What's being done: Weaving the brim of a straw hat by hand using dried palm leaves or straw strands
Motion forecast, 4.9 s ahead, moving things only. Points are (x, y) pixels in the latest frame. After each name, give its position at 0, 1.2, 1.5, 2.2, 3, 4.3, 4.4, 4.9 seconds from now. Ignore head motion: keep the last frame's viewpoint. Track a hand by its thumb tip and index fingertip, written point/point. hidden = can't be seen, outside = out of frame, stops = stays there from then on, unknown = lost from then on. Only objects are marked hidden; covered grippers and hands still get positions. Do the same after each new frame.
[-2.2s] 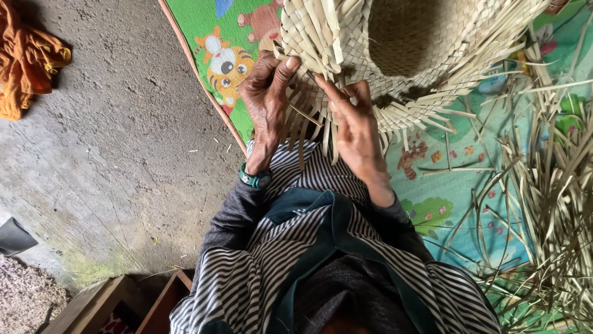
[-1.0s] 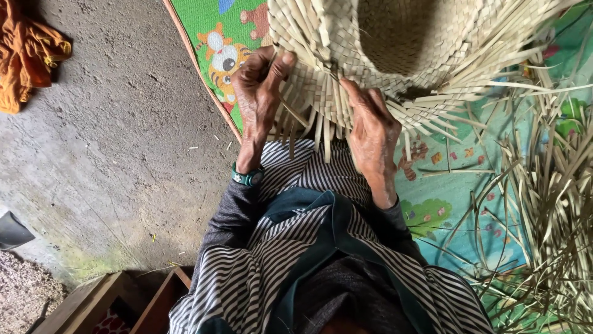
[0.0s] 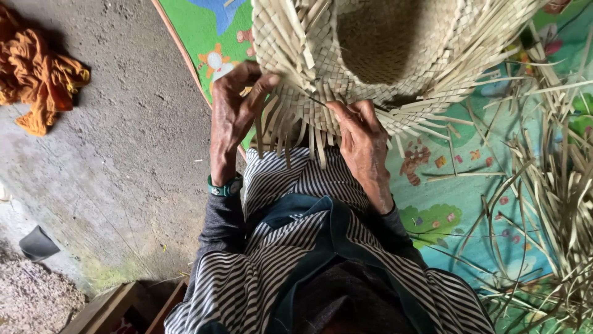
woven straw hat: (380, 48) (359, 57) (375, 55) (405, 49) (411, 49) (408, 53) (408, 54) (390, 62)
thin metal weaving tool with red handle: (320, 102) (339, 107) (344, 108) (357, 68) (325, 78) (326, 88) (324, 91) (313, 97)
left hand: (277, 78)/(269, 86) (267, 107)/(256, 95) (279, 122)/(276, 118) (284, 69)/(270, 87) (300, 83)/(308, 62) (309, 90)/(300, 95) (307, 92)/(301, 94) (291, 95)/(262, 106)
right hand: (338, 114)/(329, 102) (382, 134)/(388, 132) (347, 109)/(347, 100) (367, 73)/(372, 63) (346, 102)/(332, 82) (349, 113)/(328, 90) (343, 113)/(326, 93) (329, 106)/(318, 96)

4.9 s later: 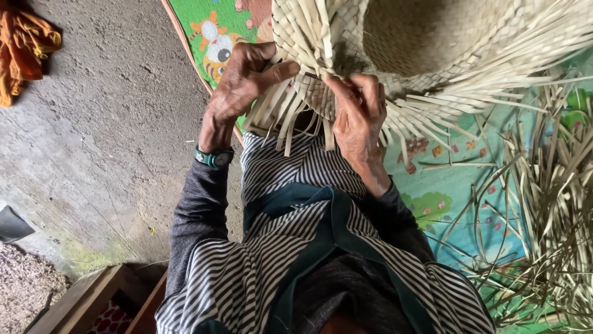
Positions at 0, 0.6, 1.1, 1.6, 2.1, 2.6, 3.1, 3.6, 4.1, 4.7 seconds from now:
woven straw hat: (408, 45) (417, 43) (419, 44) (422, 44) (418, 45) (423, 45) stops
thin metal weaving tool with red handle: (319, 77) (329, 79) (330, 81) (331, 80) (330, 82) (332, 83) (332, 80) stops
left hand: (297, 74)/(264, 84) (302, 80)/(277, 95) (301, 86)/(278, 100) (304, 84)/(298, 95) (307, 81)/(297, 98) (310, 82)/(297, 98) (294, 78)/(298, 53) (302, 87)/(306, 77) (299, 76)/(297, 70) (302, 77)/(303, 64)
right hand: (335, 88)/(325, 77) (344, 92)/(336, 81) (345, 90)/(336, 82) (347, 87)/(339, 81) (343, 87)/(339, 79) (340, 89)/(338, 80) (341, 88)/(341, 79) stops

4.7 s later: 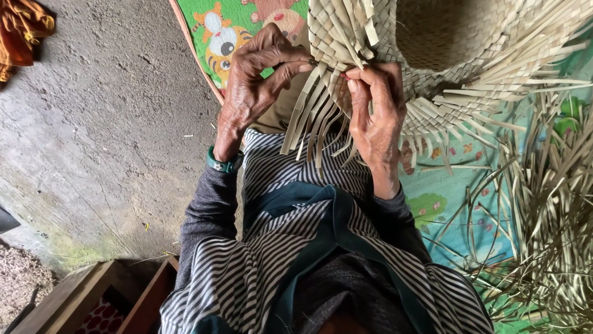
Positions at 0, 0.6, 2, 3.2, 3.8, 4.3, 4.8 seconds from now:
woven straw hat: (435, 43) (436, 43) (425, 47) (416, 53) (427, 51) (430, 50) (422, 52)
left hand: (309, 72)/(311, 59) (320, 68)/(312, 54) (308, 52)/(314, 54) (300, 45)/(288, 58) (310, 47)/(298, 57) (322, 76)/(318, 42) (318, 71)/(320, 49)
right hand: (352, 82)/(349, 75) (351, 81)/(348, 69) (341, 98)/(328, 63) (359, 119)/(355, 104) (359, 103)/(346, 81) (365, 102)/(348, 75) (359, 94)/(337, 74)

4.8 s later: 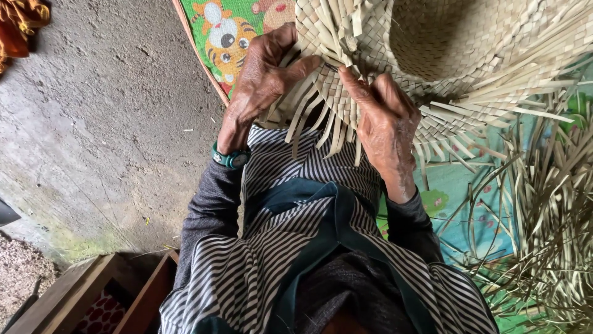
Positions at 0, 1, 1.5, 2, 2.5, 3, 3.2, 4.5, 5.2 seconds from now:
woven straw hat: (428, 48) (432, 48) (435, 49) (437, 50) (443, 50) (443, 49) (444, 48) (442, 48) (439, 48)
thin metal weaving tool with red handle: (334, 68) (337, 69) (337, 68) (341, 68) (345, 66) (342, 64) (344, 64) (345, 73) (340, 72)
left hand: (320, 67)/(323, 44) (319, 60)/(316, 56) (326, 71)/(327, 50) (322, 67)/(325, 58) (320, 66)/(312, 79) (318, 65)/(328, 67) (321, 64)/(322, 73) (305, 85)/(305, 79) (316, 70)/(317, 63)
right hand: (362, 90)/(340, 70) (368, 97)/(345, 69) (368, 85)/(346, 68) (363, 82)/(351, 67) (366, 86)/(353, 68) (364, 78)/(349, 68) (365, 80)/(349, 66) (355, 83)/(354, 77) (347, 80)/(349, 73)

